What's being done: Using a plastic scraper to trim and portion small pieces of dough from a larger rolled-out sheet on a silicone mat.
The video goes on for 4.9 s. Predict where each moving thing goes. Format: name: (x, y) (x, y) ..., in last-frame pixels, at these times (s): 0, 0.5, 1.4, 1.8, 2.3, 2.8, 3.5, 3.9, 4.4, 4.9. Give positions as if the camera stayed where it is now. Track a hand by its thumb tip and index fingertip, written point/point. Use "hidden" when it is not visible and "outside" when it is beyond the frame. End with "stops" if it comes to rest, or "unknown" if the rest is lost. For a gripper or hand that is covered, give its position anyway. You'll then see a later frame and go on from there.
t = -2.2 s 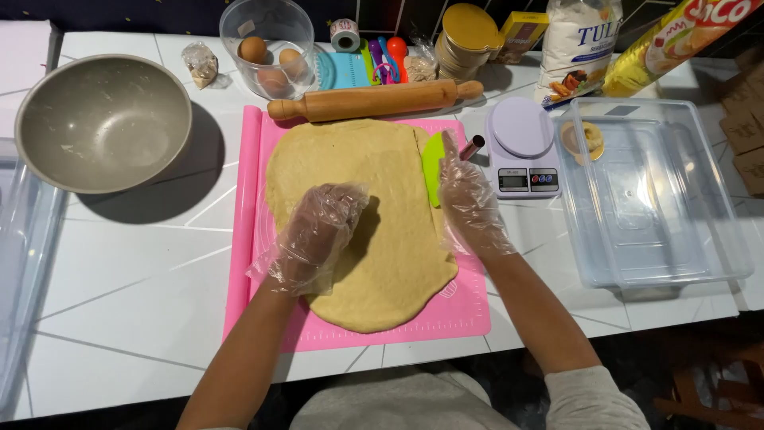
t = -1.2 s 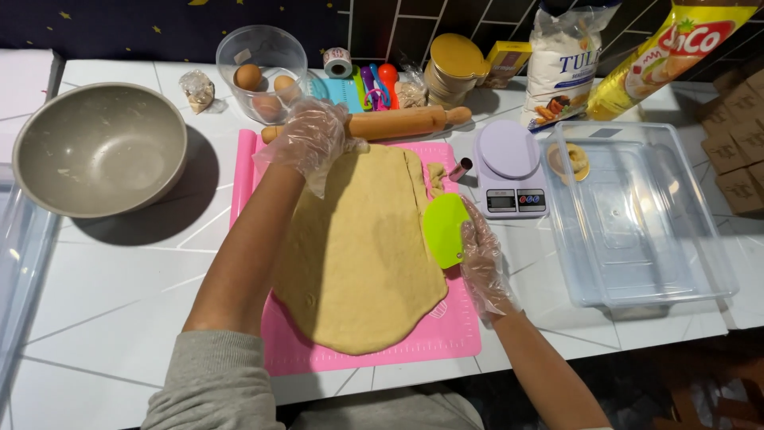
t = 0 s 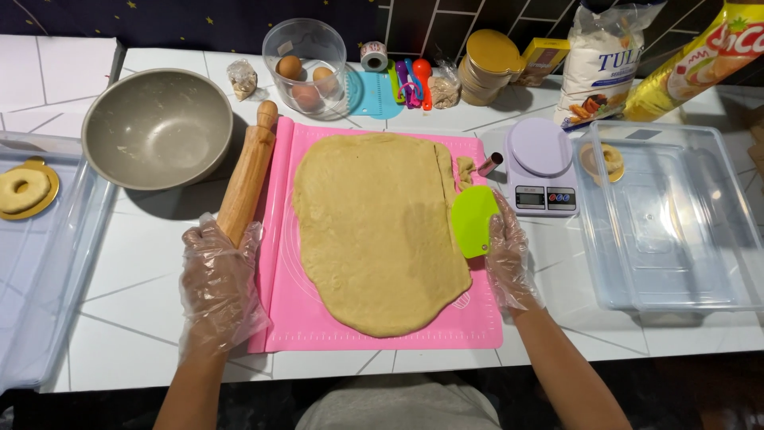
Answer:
green plastic dough scraper: (475, 221) (487, 221) (464, 250) (452, 207) (467, 272) (461, 242) (453, 197) (435, 136) (451, 197) (462, 248)
left hand: (253, 226)/(208, 222) (321, 219)/(310, 214) (363, 236)/(360, 207) (367, 237)/(362, 204) (367, 239)/(368, 209) (367, 227)/(362, 198) (356, 228)/(357, 206) (364, 234)/(357, 207) (363, 231)/(362, 207) (357, 228)/(355, 206)
right hand: (494, 217)/(493, 193) (499, 219)/(496, 209) (475, 259)/(478, 213) (457, 216)/(462, 173) (487, 281)/(488, 238) (462, 250)/(471, 214) (449, 198)/(462, 161) (451, 143)/(458, 130) (463, 191)/(464, 163) (472, 253)/(472, 215)

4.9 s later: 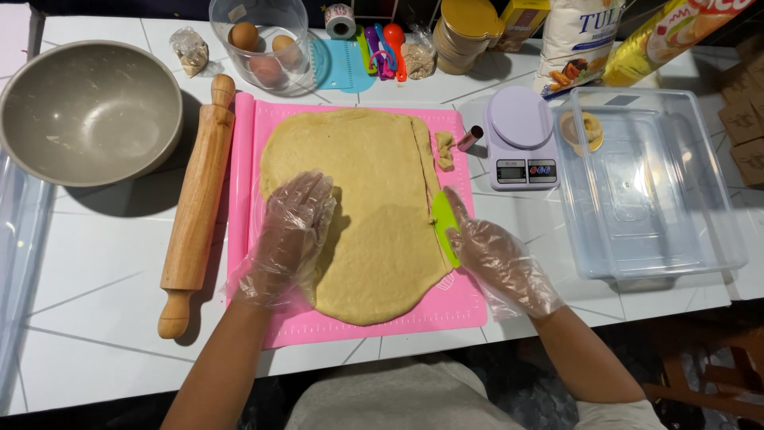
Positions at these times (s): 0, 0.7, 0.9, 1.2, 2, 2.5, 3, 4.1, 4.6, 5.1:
green plastic dough scraper: (445, 226) (439, 193) (446, 219) (462, 259) (462, 204) (400, 236) (241, 209) (237, 216) stops
left hand: (334, 210)/(330, 188) (315, 203)/(327, 189) (340, 210)/(337, 185) (355, 219)/(350, 200) (335, 211)/(332, 190) (384, 242)/(385, 219) (218, 208)/(224, 200) (359, 220)/(359, 208) (355, 228)/(349, 216) (359, 224)/(344, 216)
right hand: (455, 231)/(454, 191) (444, 195)/(449, 161) (449, 219)/(451, 183) (475, 259)/(474, 242) (470, 204)/(473, 188) (415, 237)/(413, 227) (467, 213)/(464, 217) (436, 225)/(434, 210) (454, 259)/(449, 247) (447, 254)/(446, 243)

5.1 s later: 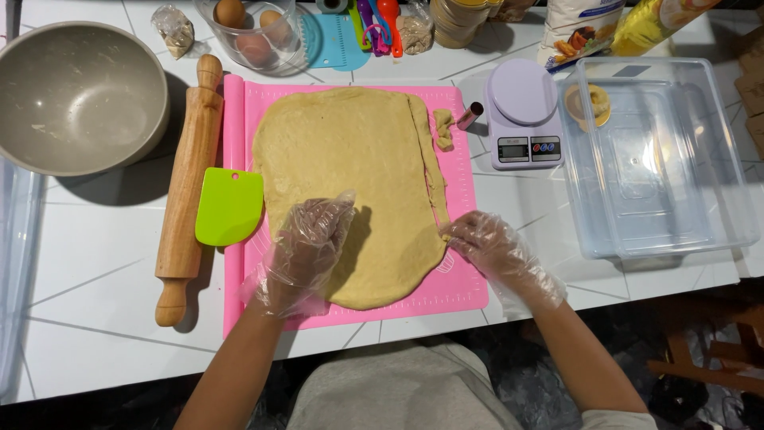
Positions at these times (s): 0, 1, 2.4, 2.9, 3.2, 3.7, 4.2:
green plastic dough scraper: (229, 207) (234, 205) (455, 235) (437, 210) (454, 238) (453, 180) (408, 247)
left hand: (354, 212)/(338, 204) (226, 212)/(199, 203) (347, 207)/(339, 199) (327, 206)/(356, 202) (354, 222)/(357, 213) (363, 213)/(361, 195) (383, 245)/(379, 240)
right hand: (445, 240)/(444, 229) (493, 209)/(487, 232) (467, 255)/(460, 227) (473, 210)/(444, 192) (479, 238)/(459, 223) (451, 181)/(464, 164) (434, 211)/(439, 214)

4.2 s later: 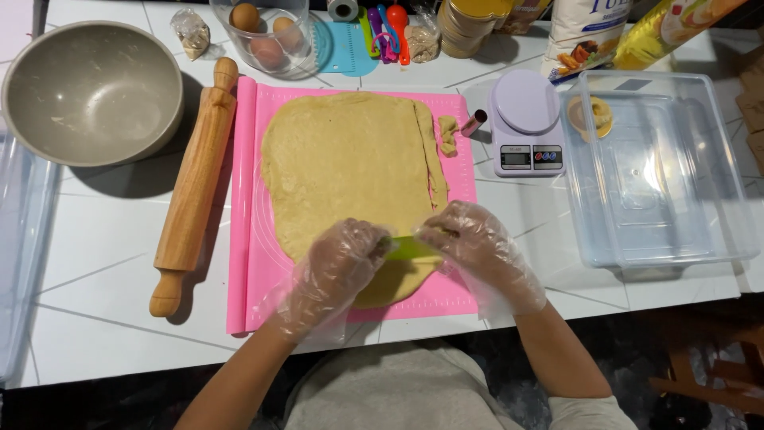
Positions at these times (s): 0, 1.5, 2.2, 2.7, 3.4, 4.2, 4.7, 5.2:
green plastic dough scraper: (408, 247) (233, 193) stops
wooden rolling pin: (196, 179) (196, 179) (213, 179) stops
trimmed strip of dough: (436, 171) (436, 171) (436, 171) (436, 171) (437, 174) (437, 199) (437, 202) (444, 204)
left hand: (384, 245)/(380, 240) (204, 195)/(191, 202) (191, 197)/(195, 196) (317, 194)/(322, 191) (311, 193)/(321, 209) (312, 195)/(323, 209) (314, 195)/(322, 209) (321, 193)/(333, 202)
right hand: (434, 211)/(439, 215) (472, 203)/(466, 211) (471, 203)/(466, 212) (448, 145)/(441, 140) (418, 105)/(423, 97) (448, 219)/(451, 206) (441, 178)/(443, 173) (439, 186)/(447, 170)

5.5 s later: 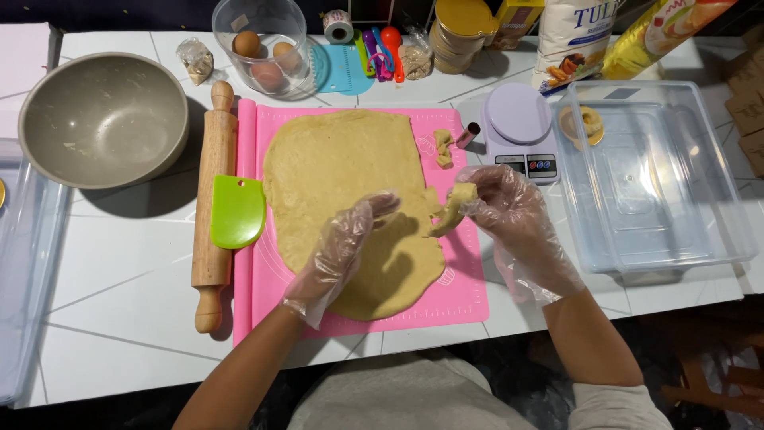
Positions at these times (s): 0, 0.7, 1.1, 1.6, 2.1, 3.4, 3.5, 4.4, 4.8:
trimmed strip of dough: (452, 209) (400, 206) (378, 210) (369, 203) (369, 192) (385, 207) (389, 211) (530, 129) (542, 92)
left hand: (362, 208)/(388, 199) (364, 188)/(391, 201) (355, 194)/(384, 193) (367, 196)/(369, 180) (325, 186)/(361, 168) (358, 201)/(387, 186) (361, 208)/(389, 193) (355, 199)/(390, 179) (356, 197)/(390, 178)
right hand: (455, 209)/(462, 184) (408, 191)/(417, 169) (385, 230)/(387, 200) (534, 168)/(532, 165) (534, 187)/(532, 181) (404, 241)/(423, 198) (397, 241)/(412, 201) (555, 114)/(552, 105) (571, 68)/(571, 62)

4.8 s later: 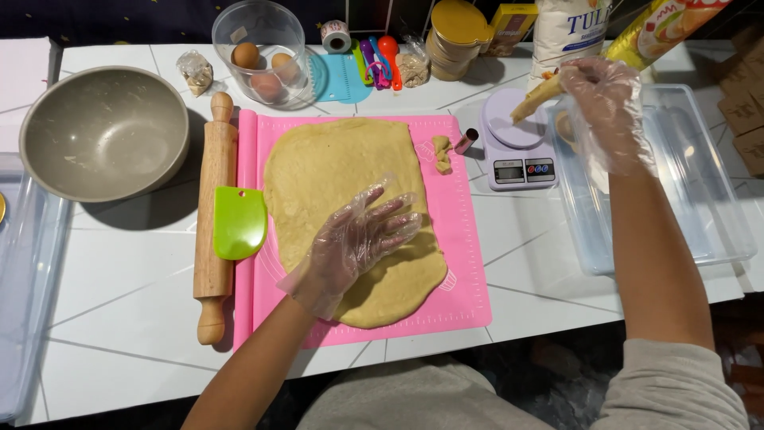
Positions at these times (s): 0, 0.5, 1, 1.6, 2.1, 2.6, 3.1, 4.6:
trimmed strip of dough: (537, 97) (520, 110) (520, 108) (520, 108) (520, 108) (519, 109) (537, 146) (441, 225)
left hand: (356, 205)/(389, 185) (355, 205)/(388, 186) (342, 194)/(359, 206) (331, 197)/(328, 229) (332, 194)/(329, 230) (339, 199)/(330, 228) (375, 199)/(389, 194) (388, 216)/(375, 210)
right hand: (565, 73)/(565, 67) (542, 91)/(534, 99) (610, 104)/(603, 96) (498, 203)/(505, 226) (527, 154)/(526, 174) (531, 83)/(547, 84) (551, 120)/(549, 107) (496, 187)/(491, 204)

